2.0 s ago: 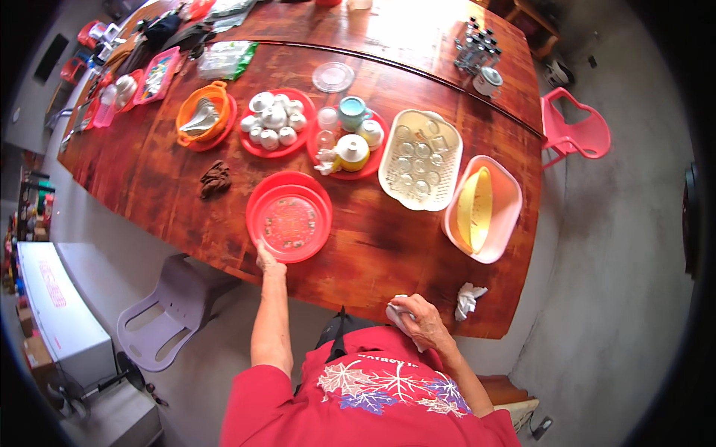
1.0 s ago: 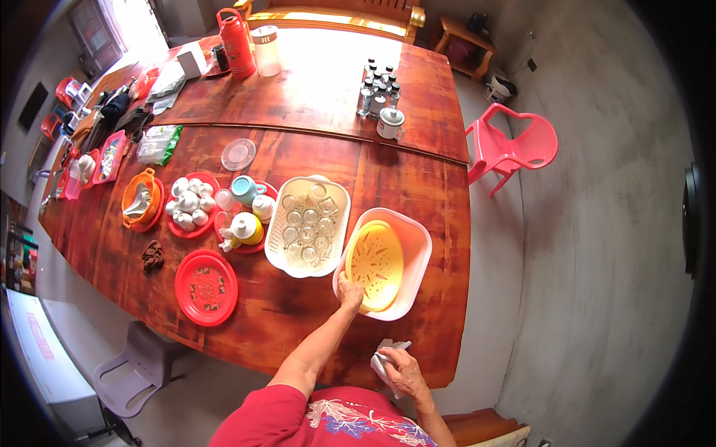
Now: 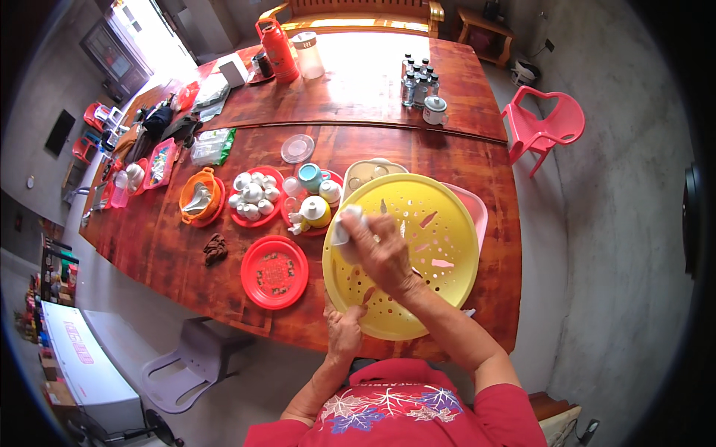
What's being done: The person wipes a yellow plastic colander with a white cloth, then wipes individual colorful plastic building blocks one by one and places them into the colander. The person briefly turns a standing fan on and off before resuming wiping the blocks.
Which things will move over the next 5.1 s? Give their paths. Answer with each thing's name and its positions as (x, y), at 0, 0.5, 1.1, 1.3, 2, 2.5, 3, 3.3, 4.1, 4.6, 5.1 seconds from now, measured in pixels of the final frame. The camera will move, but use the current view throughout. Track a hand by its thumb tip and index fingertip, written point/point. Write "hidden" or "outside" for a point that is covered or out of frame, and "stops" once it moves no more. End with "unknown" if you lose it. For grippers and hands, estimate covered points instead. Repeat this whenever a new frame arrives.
yellow plastic colander: (401, 256) (357, 266) (361, 277) (360, 277) (353, 277) (358, 280) (341, 278) (339, 275) (364, 292) (374, 308) (363, 303)
white cloth: (346, 229) (282, 287) (300, 299) (324, 256) (325, 303) (340, 281) (367, 306) (370, 289) (314, 321) (325, 263) (413, 265)
left hand: (363, 304)/(353, 280) (323, 320)/(309, 291) (327, 333)/(316, 308) (330, 336)/(309, 308) (302, 320)/(295, 302) (312, 320)/(302, 303) (294, 314)/(278, 297) (290, 311)/(274, 295) (296, 312)/(308, 296) (326, 329)/(317, 302) (321, 326)/(305, 302)
right hand: (359, 240)/(349, 215) (292, 282)/(281, 269) (305, 293)/(294, 278) (331, 258)/(328, 240) (333, 309)/(327, 295) (349, 292)/(340, 273) (375, 314)/(376, 299) (381, 289)/(381, 279) (318, 325)/(310, 311) (332, 263)/(324, 237) (423, 267)/(431, 253)

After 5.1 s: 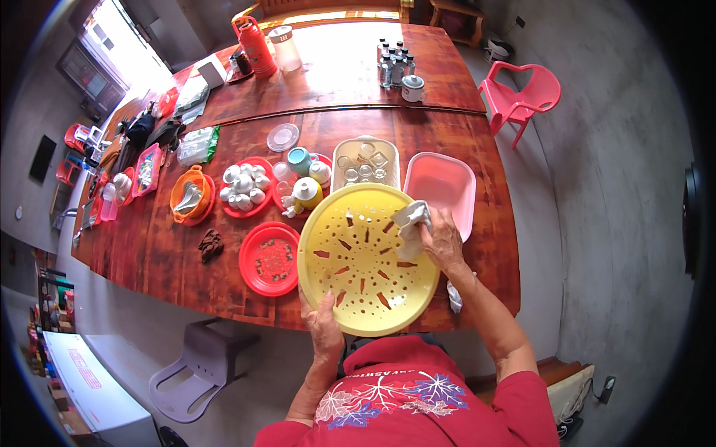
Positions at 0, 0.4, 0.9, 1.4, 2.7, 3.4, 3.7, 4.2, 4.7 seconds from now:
yellow plastic colander: (369, 259) (368, 253) (374, 243) (359, 242) (326, 260) (330, 273) (338, 274) (324, 271) (316, 271)
white cloth: (411, 226) (398, 277) (323, 251) (370, 312) (331, 226) (328, 241) (362, 200) (326, 264) (338, 286)
left hand: (329, 293)/(310, 271) (328, 284)/(313, 266) (316, 277)/(316, 262) (312, 269)/(313, 257) (343, 300)/(342, 297) (334, 309)/(333, 306) (330, 318)/(328, 312) (289, 307)/(289, 287) (273, 301)/(278, 285)
right hand: (420, 226)/(427, 212) (418, 270)/(420, 256) (337, 237)/(327, 227) (379, 317)/(369, 303) (323, 227)/(317, 195) (321, 243)/(315, 221) (353, 199)/(344, 194) (326, 267)/(317, 244) (339, 289)/(333, 269)

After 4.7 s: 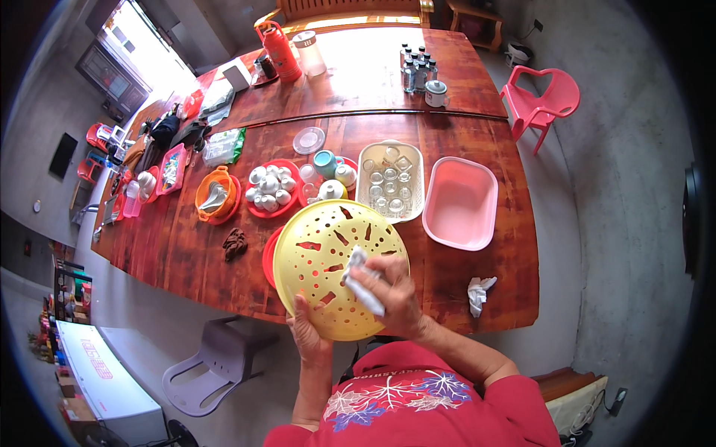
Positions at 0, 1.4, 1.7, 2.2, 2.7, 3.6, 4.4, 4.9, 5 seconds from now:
yellow plastic colander: (340, 269) (363, 282) (374, 298) (346, 290) (342, 292) (335, 281) (329, 278) (319, 293) (310, 290)
white cloth: (361, 283) (355, 315) (369, 238) (331, 328) (399, 268) (377, 245) (325, 312) (335, 232) (323, 250)
left hand: (297, 297)/(302, 282) (329, 292)/(337, 281) (356, 304)/(364, 299) (297, 297)/(318, 285) (283, 304)/(303, 288) (299, 294)/(313, 282) (304, 298)/(319, 286) (313, 309)/(327, 300) (306, 305)/(318, 297)
right hand: (363, 286)/(358, 266) (360, 318)/(348, 303) (368, 244)/(360, 231) (342, 330)/(325, 318) (398, 271)/(401, 257) (375, 243)/(371, 231) (332, 310)/(312, 304) (338, 239)/(328, 228) (324, 254)/(317, 241)

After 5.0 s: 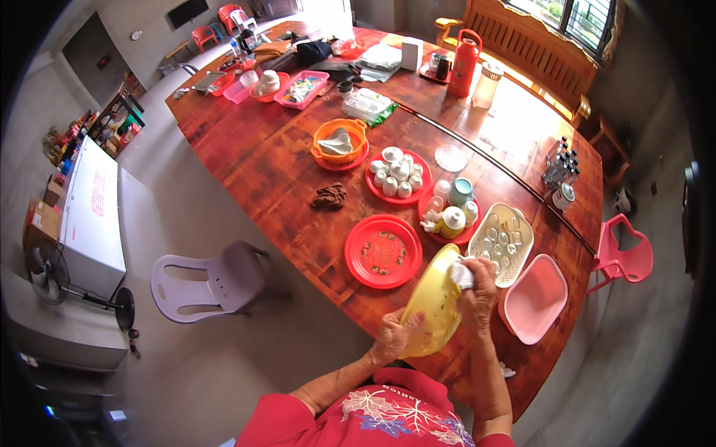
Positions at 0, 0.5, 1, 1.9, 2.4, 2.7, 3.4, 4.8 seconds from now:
yellow plastic colander: (432, 302) (415, 287) (432, 293) (384, 250) stops
white cloth: (461, 275) (408, 316) (449, 267) (406, 319) (390, 318) (380, 314) (348, 318) (226, 238)
lavender plastic chair: (211, 283) (211, 283) (211, 283) (211, 283) (211, 283) (211, 283) (211, 283) (190, 254)
left hand: (420, 313)/(429, 311) (391, 291)/(399, 289) (424, 307)/(422, 301) (394, 286)/(400, 279) (394, 301)/(401, 278) (388, 284)/(388, 278) (343, 307)/(346, 307) (161, 269)/(159, 275)
right hand: (458, 278)/(463, 264) (407, 325)/(409, 313) (450, 269)/(447, 255) (411, 314)/(406, 313) (393, 315)/(391, 311) (387, 305)/(383, 303) (351, 305)/(351, 309) (232, 225)/(235, 228)

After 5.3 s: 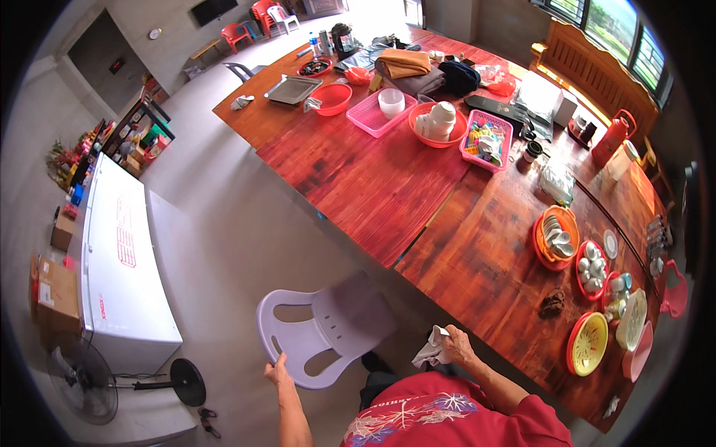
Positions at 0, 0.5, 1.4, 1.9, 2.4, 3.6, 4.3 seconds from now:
white cloth: (432, 348) (413, 358) (477, 321) (480, 317) (472, 300) (474, 293) (464, 290)
white cloth: (489, 146) (489, 146) (489, 146) (489, 146) (489, 146) (489, 146) (434, 207)
pink basket of building blocks: (487, 141) (487, 141) (487, 141) (487, 141) (488, 144) (452, 217) (449, 212)
lavender plastic chair: (324, 330) (316, 325) (336, 308) hidden hidden hidden hidden
left hand: (283, 353)/(280, 355) (272, 352)/(268, 355) (422, 256)/(414, 253) (460, 178)/(453, 186) (473, 163)/(469, 164) (408, 197)/(413, 196) (424, 210)/(425, 201)
right hand: (443, 336)/(443, 335) (426, 345)/(426, 345) (488, 316)/(484, 318) (487, 319)/(486, 318) (475, 307)/(481, 302) (474, 302)/(484, 291) (463, 298)/(470, 286)

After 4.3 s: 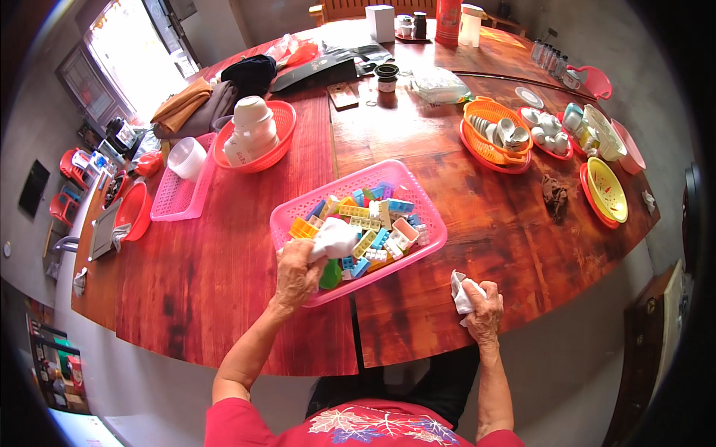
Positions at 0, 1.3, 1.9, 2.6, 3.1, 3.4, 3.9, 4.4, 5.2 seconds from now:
white cloth: (464, 294) (432, 288) (408, 260) (410, 275) (430, 273) (409, 299) (521, 257) (520, 263) (520, 263)
white cloth: (332, 239) (489, 286) stops
pink basket of building blocks: (359, 231) (359, 231) (355, 228) (347, 237) (348, 227) (346, 228) (342, 229) (336, 239) (349, 243)
left hand: (323, 258)/(314, 246) (366, 294)/(349, 262) (303, 271)/(298, 250) (307, 273)/(319, 256) (315, 270)/(326, 257) (314, 271)/(326, 258) (310, 274)/(321, 262) (302, 286)/(313, 267) (311, 295)/(316, 281)
right hand: (471, 302)/(467, 284) (427, 282)/(437, 261) (405, 276)/(404, 257) (398, 267)/(415, 253) (419, 281)/(427, 265) (408, 301)/(407, 285) (506, 271)/(515, 247) (599, 221)/(604, 209) (604, 231)/(604, 222)

